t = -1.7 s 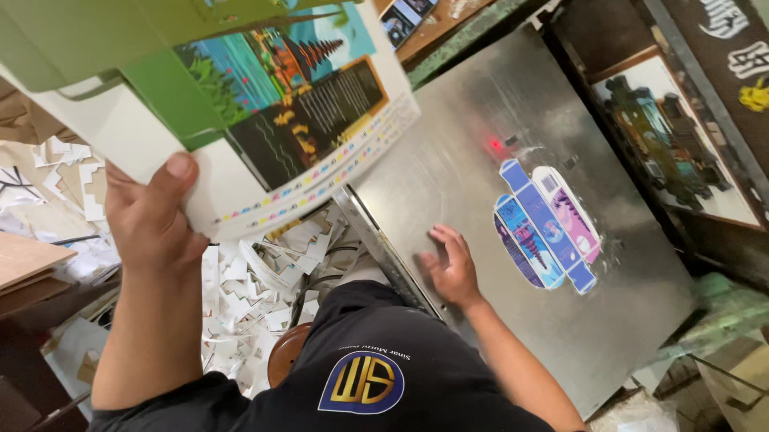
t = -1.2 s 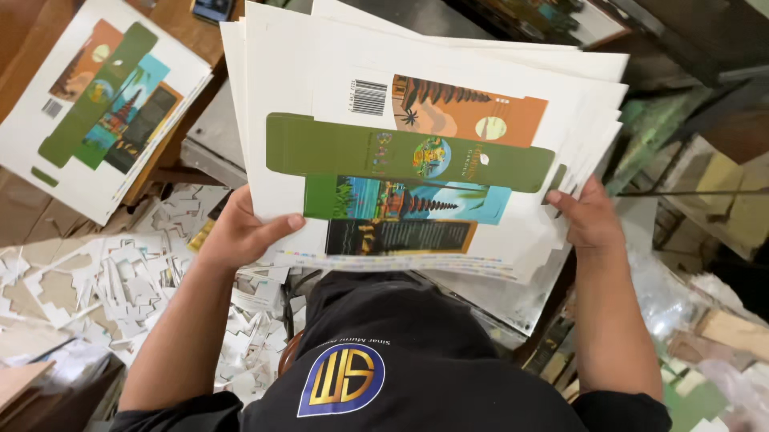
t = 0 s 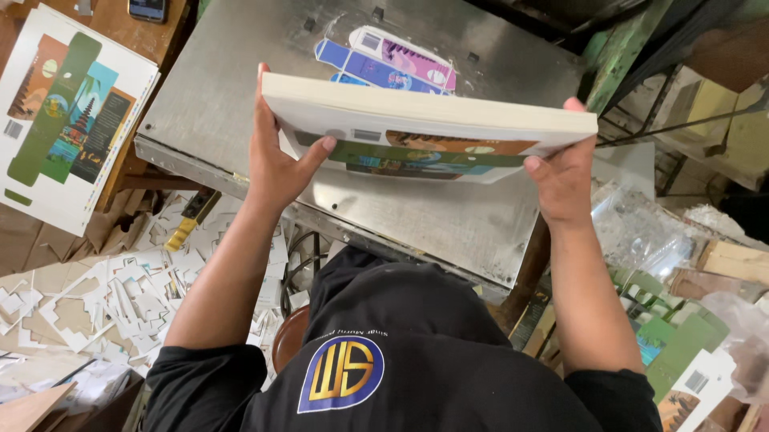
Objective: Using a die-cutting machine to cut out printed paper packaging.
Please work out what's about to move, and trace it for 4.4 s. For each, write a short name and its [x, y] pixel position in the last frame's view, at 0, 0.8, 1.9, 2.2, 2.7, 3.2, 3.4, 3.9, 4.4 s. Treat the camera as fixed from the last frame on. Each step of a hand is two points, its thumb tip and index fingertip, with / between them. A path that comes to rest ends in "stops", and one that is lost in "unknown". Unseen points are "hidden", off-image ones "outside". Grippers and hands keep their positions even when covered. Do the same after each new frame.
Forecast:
stack of printed carton sheets: [427, 134] [432, 205] [414, 211] [413, 224] [425, 211] [417, 208] [424, 211] [436, 218] [448, 197]
left hand: [335, 145]/[267, 80] [318, 161]/[320, 177] [332, 177]/[344, 177] [340, 182]/[358, 192] [390, 192]/[372, 154] [383, 197]/[363, 173] [410, 208]/[400, 173] [429, 228]/[411, 193] [437, 208]/[415, 169]
right hand: [534, 165]/[568, 115] [525, 205]/[537, 192] [386, 168]/[409, 179] [387, 184]/[405, 200] [400, 162]/[404, 168] [534, 201]/[519, 189] [517, 207]/[517, 192] [525, 190]/[516, 193] [549, 215]/[530, 213]

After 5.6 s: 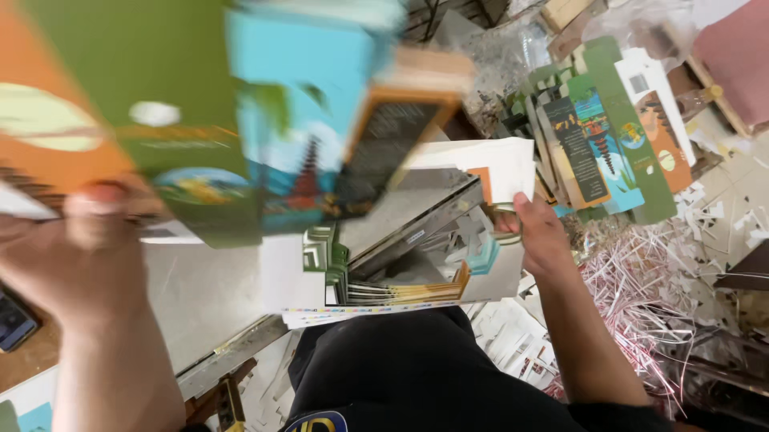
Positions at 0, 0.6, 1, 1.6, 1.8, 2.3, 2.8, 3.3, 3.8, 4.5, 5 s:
stack of printed carton sheets: [204, 120] [318, 178] [363, 187] [486, 172] [639, 113] hidden hidden hidden hidden hidden hidden
stack of printed carton sheets: [26, 410] [26, 410] [26, 410] [26, 410] [26, 410] [26, 410] outside outside [297, 256] [284, 210] [302, 210]
white paper offcut frames: [408, 234] [654, 366] [617, 291] [617, 291] [617, 291] hidden hidden hidden hidden hidden hidden
left hand: [113, 199]/[113, 171] [316, 182]/[263, 163] [347, 209]/[286, 193] [436, 141]/[415, 73] [359, 195]/[335, 159] outside outside outside outside/[161, 408] [221, 303]/[143, 296] [211, 289]/[126, 290]
right hand: [524, 199]/[515, 207] [617, 377]/[639, 376] [529, 322]/[558, 289] [536, 217]/[517, 209] [653, 179]/[638, 171] unknown

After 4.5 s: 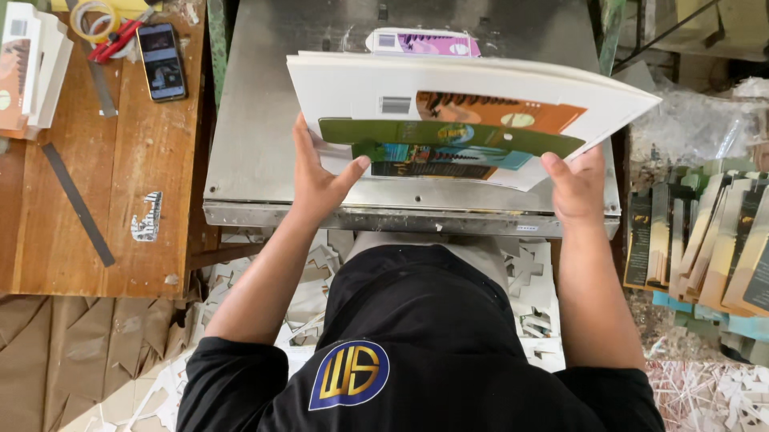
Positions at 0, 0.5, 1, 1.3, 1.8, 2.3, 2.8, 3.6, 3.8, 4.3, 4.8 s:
stack of printed carton sheets: [451, 126] [463, 136] [504, 196] [557, 287] [564, 302] [550, 297] [573, 309] [569, 304] [582, 318] [603, 310] [597, 313]
white paper offcut frames: hidden hidden hidden hidden hidden hidden hidden hidden [539, 238] [562, 220] [594, 273]
left hand: [361, 164]/[314, 116] [366, 147]/[311, 102] [392, 167]/[382, 141] [465, 202]/[454, 231] [494, 208]/[471, 232] [475, 211]/[464, 231] [500, 229]/[504, 242] [490, 239]/[486, 252] [502, 241]/[487, 264] [541, 279]/[546, 257] [533, 273]/[530, 264]
right hand: [544, 157]/[570, 116] [560, 174]/[585, 138] [596, 236]/[602, 223] [684, 354]/[674, 324] [611, 295]/[618, 317] [608, 284]/[611, 309] [617, 284]/[607, 303] [600, 270]/[594, 275] [598, 262]/[600, 289] [600, 251]/[595, 264] [687, 365]/[673, 350]

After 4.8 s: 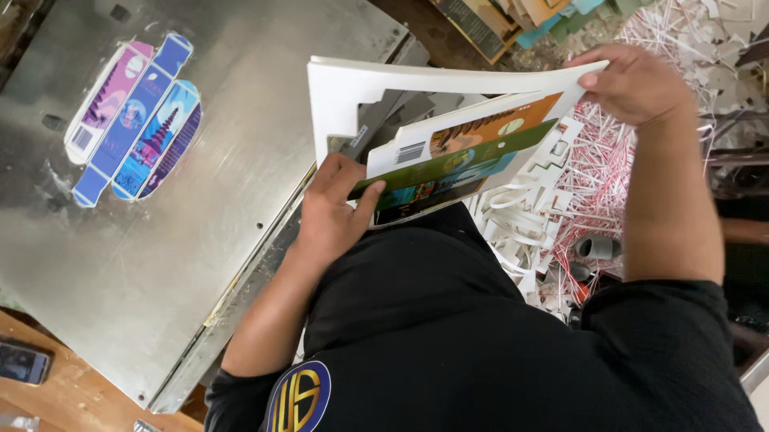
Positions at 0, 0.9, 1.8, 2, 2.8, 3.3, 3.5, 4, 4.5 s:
stack of printed carton sheets: [457, 156] [438, 164] [228, 65] [309, 70] outside hidden hidden hidden hidden
white paper offcut frames: [445, 102] [454, 142] [532, 200] [510, 177] [510, 177] hidden hidden hidden hidden
left hand: [379, 189]/[368, 188] [348, 183]/[334, 192] [199, 169]/[169, 148] [253, 165]/[236, 162] outside [294, 178]/[274, 161] [247, 224]/[221, 216] outside outside
right hand: [574, 91]/[557, 89] [553, 151]/[530, 151] [543, 229]/[562, 240] [549, 200]/[597, 192] outside outside [269, 140]/[243, 105] [199, 363]/[154, 345] [196, 373]/[141, 360]

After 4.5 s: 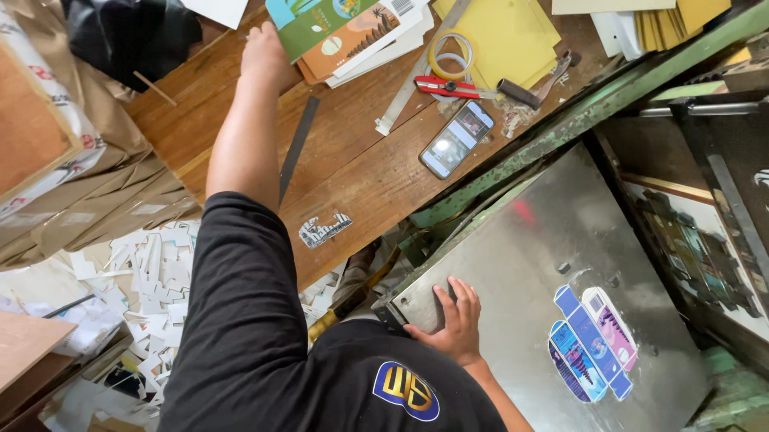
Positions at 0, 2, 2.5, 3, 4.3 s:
small stack of green carton blanks: [346, 26] hidden hidden [356, 39] [364, 27]

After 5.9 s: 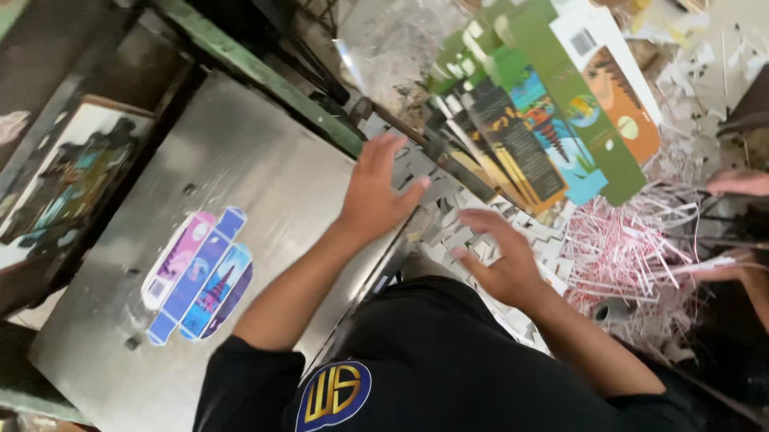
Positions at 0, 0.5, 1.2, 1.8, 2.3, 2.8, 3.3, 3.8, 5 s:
large pile of green carton blanks: [547, 114] [561, 111] [560, 123] [566, 158] [577, 182] [570, 188] [571, 186] [572, 181] [552, 183]
left hand: [425, 187]/[406, 143] [516, 46]/[472, 38] [524, 103]/[463, 92] [493, 125]/[434, 120] [526, 196]/[467, 172] [493, 204]/[464, 190] [489, 219]/[474, 187] [524, 225]/[498, 202] [589, 278]/[607, 265]
right hand: [457, 255]/[466, 226] [614, 183]/[626, 178] [615, 183]/[632, 177] [642, 215]/[578, 206] [599, 240]/[570, 228] [595, 245]/[576, 231] [598, 242]/[580, 228] [611, 232]/[586, 219] [618, 285]/[588, 269]

